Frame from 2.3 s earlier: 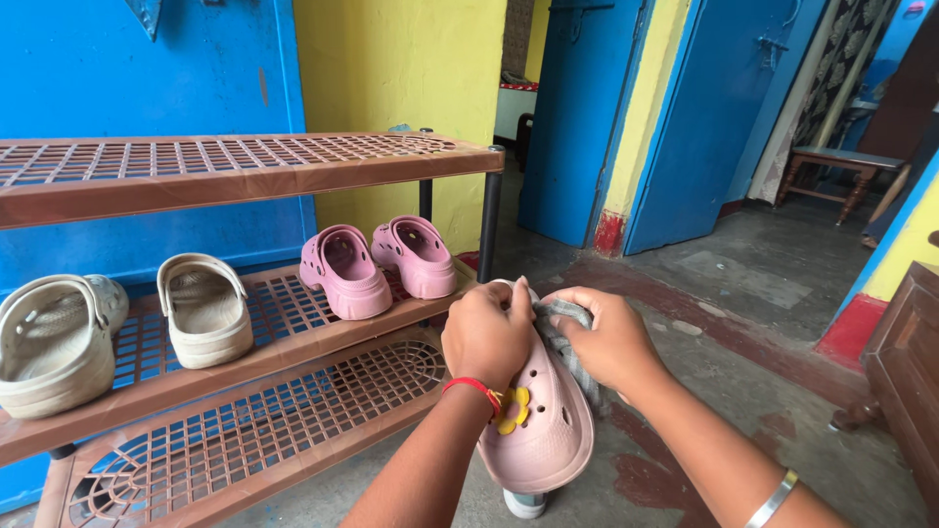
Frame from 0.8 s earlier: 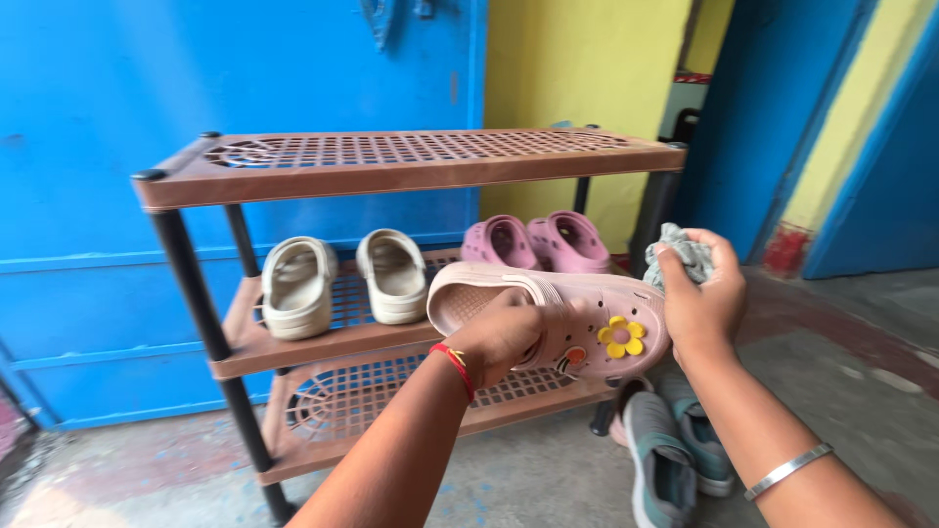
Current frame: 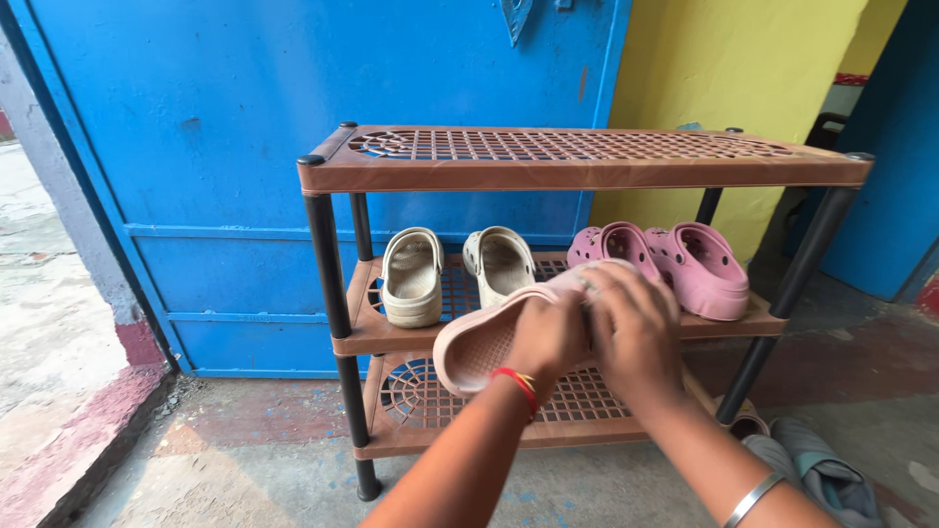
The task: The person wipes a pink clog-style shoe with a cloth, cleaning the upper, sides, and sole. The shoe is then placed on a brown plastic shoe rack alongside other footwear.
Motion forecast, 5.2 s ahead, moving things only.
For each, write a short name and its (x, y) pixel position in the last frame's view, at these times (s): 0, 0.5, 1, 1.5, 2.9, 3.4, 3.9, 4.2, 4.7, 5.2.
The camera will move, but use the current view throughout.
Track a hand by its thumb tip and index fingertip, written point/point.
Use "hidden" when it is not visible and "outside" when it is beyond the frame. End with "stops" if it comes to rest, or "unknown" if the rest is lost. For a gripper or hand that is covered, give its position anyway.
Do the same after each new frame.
pale pink clog with yellow flower charm: (525, 323) (491, 307) (544, 327) (531, 300) (576, 310) (612, 306) (604, 289) (576, 300) (624, 326) (560, 312)
grey cleaning cloth: (690, 277) (585, 272) (612, 287) (575, 282) (634, 290) (675, 275) (669, 268) (703, 275) (701, 293) (603, 335)
left hand: (576, 277)/(592, 292) (551, 279)/(542, 291) (631, 297)/(607, 341) (496, 269)/(525, 288) (568, 289)/(574, 299) (700, 351)/(670, 346) (676, 328)/(648, 329) (633, 284)/(617, 303) (662, 341)/(642, 327) (552, 280)/(568, 284)
right hand: (596, 297)/(588, 269) (573, 281)/(590, 241) (620, 267)/(609, 255) (563, 325)/(549, 294) (633, 288)/(643, 268) (676, 269)/(660, 260) (662, 271)/(647, 257) (697, 261)/(693, 251) (694, 278)/(708, 268) (603, 340)/(605, 311)

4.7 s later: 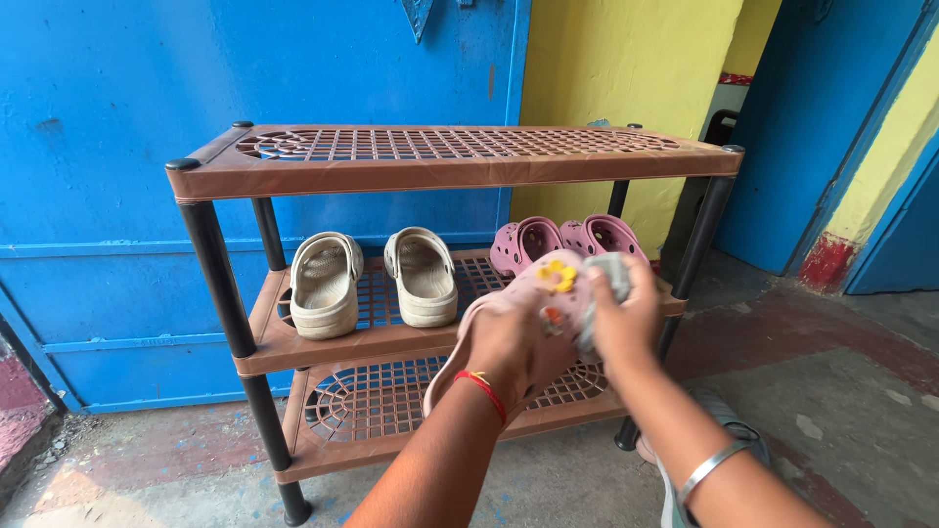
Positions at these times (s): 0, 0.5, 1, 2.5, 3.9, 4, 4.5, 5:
pale pink clog with yellow flower charm: (531, 323) (474, 313) (531, 339) (482, 315) (499, 352) (493, 349) (477, 295) (434, 285)
grey cleaning cloth: (602, 286) (510, 334) (593, 285) (527, 286) (530, 282) (548, 271) (521, 289) (479, 302)
left hand: (566, 335)/(549, 322) (465, 282)/(481, 285) (537, 291)/(549, 297) (473, 251)/(523, 263) (498, 266)/(530, 300) (511, 265)/(537, 294) (447, 273)/(470, 276) (415, 261)/(435, 263)
right hand: (594, 273)/(607, 262) (510, 339)/(511, 310) (590, 279)/(597, 262) (526, 294)/(527, 271) (534, 285)/(532, 262) (541, 274)/(541, 251) (527, 290)/(530, 270) (473, 313)/(481, 285)

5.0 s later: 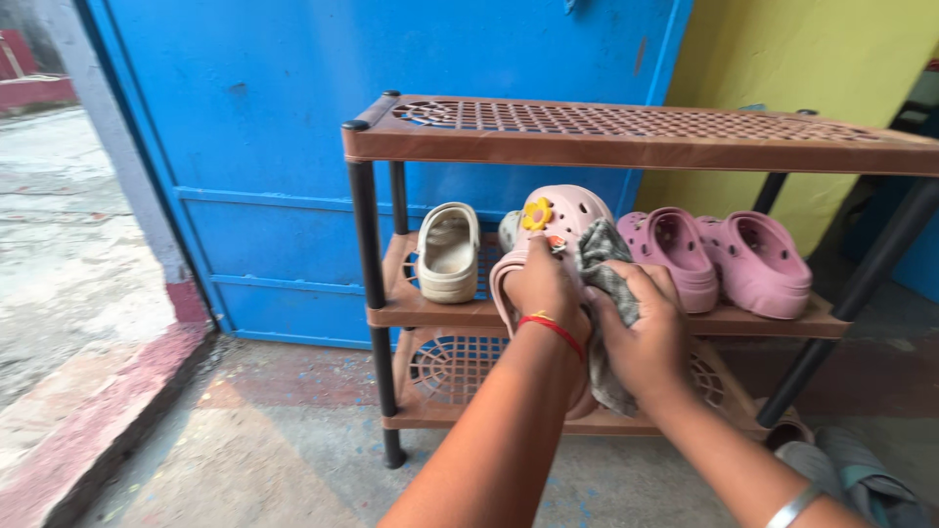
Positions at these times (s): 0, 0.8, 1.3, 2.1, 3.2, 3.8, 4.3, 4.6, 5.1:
pale pink clog with yellow flower charm: (555, 264) (513, 286) (544, 304) (577, 319) (643, 295) (525, 256) (669, 332) (602, 315) (620, 317)
grey cleaning cloth: (607, 286) (561, 272) (682, 308) (688, 348) (701, 276) (591, 326) (735, 278) (668, 261) (740, 304)
left hand: (539, 238)/(558, 242) (516, 253)/(522, 264) (630, 319)/(603, 329) (664, 298)/(643, 332) (618, 239)/(652, 279) (518, 236)/(537, 247) (701, 315)/(689, 302) (641, 251)/(642, 258) (700, 355)/(685, 323)
right hand: (599, 296)/(611, 269) (562, 282)/(571, 249) (656, 259)/(651, 260) (661, 274)/(657, 272) (693, 249)/(720, 232) (591, 310)/(585, 305) (757, 241)/(768, 237) (660, 260)/(673, 243) (747, 258)/(742, 258)

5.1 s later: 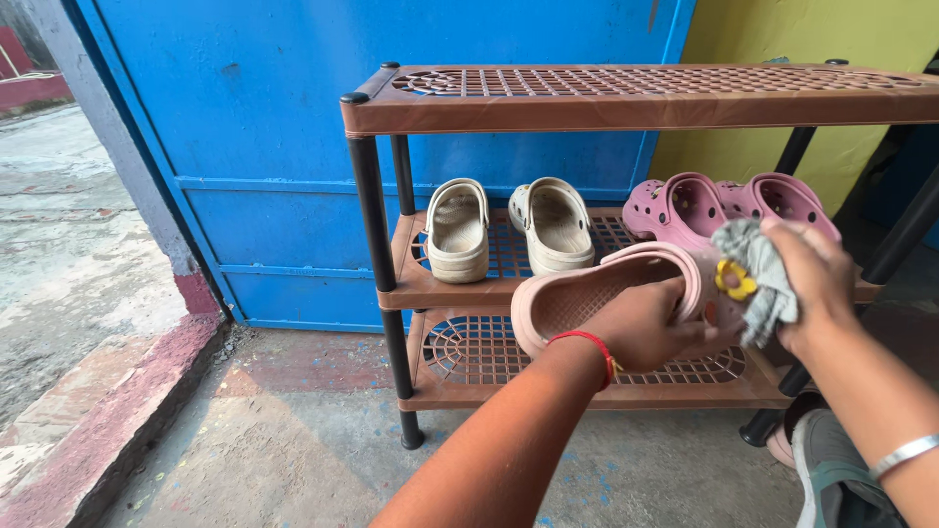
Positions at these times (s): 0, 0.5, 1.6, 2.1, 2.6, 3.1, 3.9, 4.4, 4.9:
pale pink clog with yellow flower charm: (634, 293) (648, 352) (624, 394) (623, 381) (623, 378) (680, 402) (687, 345) (579, 321) (692, 407)
grey cleaning cloth: (760, 276) (711, 323) (636, 314) (652, 315) (653, 290) (717, 248) (790, 305) (717, 356) (732, 361)
left hand: (719, 329)/(703, 298) (653, 311)/(641, 319) (610, 278)/(588, 310) (605, 259)/(592, 293) (630, 247)/(616, 280) (750, 283)/(714, 295) (769, 431)/(712, 382) (672, 322)/(652, 317) (753, 346)/(702, 366)
right hand: (768, 228)/(762, 228) (693, 282)/(683, 282) (631, 312)/(613, 294) (638, 305)/(625, 285) (655, 279)/(643, 259) (721, 244)/(722, 224) (763, 268)/(740, 258) (725, 312)/(727, 318) (703, 343)/(667, 338)

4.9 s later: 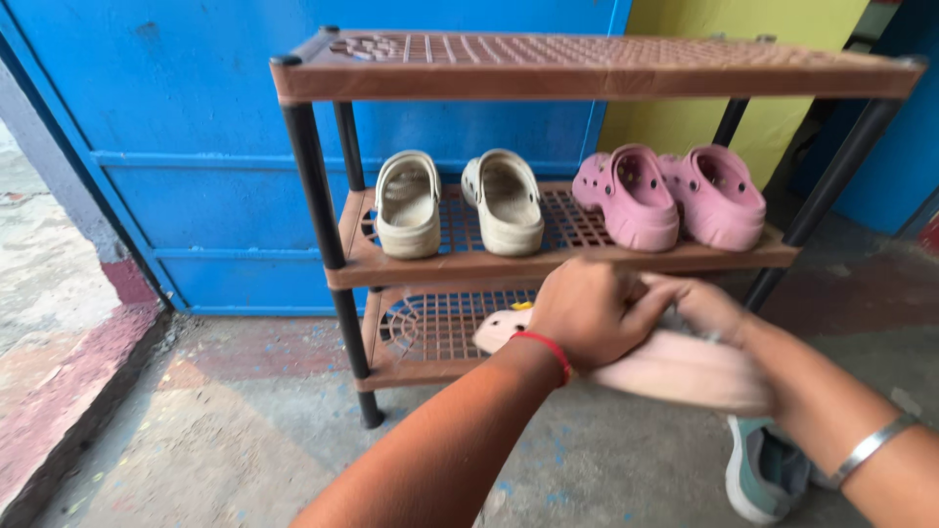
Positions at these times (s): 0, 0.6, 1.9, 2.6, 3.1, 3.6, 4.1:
pale pink clog with yellow flower charm: (631, 359) (510, 288) (521, 291) (519, 292) (611, 306) (602, 299) (626, 323)
grey cleaning cloth: (669, 315) (656, 298) (682, 287) (660, 285) (704, 304) (661, 301) (654, 257)
left hand: (684, 297)/(640, 320) (628, 235)/(598, 265) (632, 233)/(618, 252) (609, 242)/(600, 259) (690, 255)/(659, 277) (590, 248)/(593, 220) (614, 251)/(632, 214)
right hand: (643, 300)/(610, 297) (648, 253)/(645, 262) (656, 247)/(651, 256) (674, 244)/(677, 242) (683, 312)/(654, 283) (633, 296)/(639, 285) (636, 255)/(651, 194)

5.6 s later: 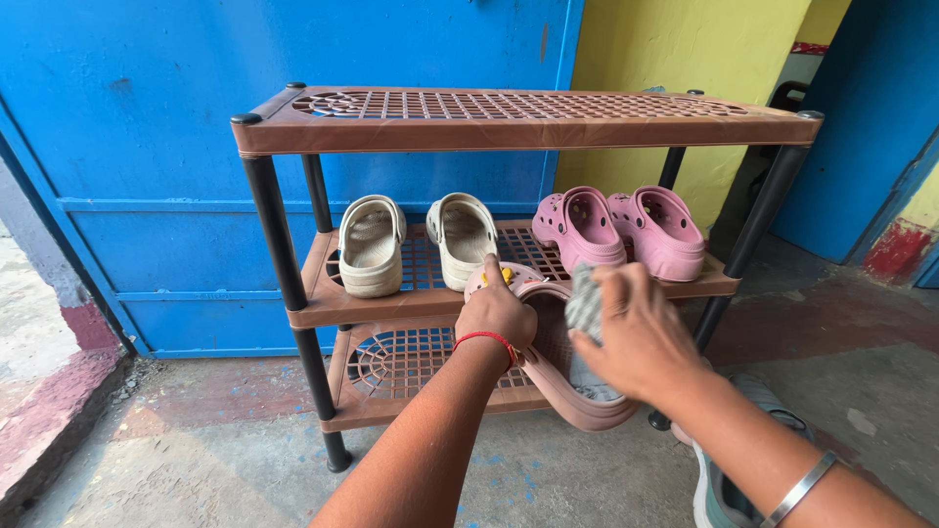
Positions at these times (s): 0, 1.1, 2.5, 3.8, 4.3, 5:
pale pink clog with yellow flower charm: (549, 345) (574, 294) (476, 280) (422, 366) (566, 421) (669, 385)
grey cleaning cloth: (587, 323) (596, 291) hidden (530, 370) (652, 451) (741, 427)
left hand: (517, 315)/(484, 256) (547, 292)/(560, 234) (479, 284)/(481, 242) (400, 312)/(407, 286) (527, 386)/(515, 347) (592, 413)/(596, 399)
right hand: (579, 340)/(596, 272) (589, 348)/(582, 330) (498, 327)/(491, 298) (520, 395)/(512, 357) (601, 425)/(610, 419) (698, 384)/(701, 378)

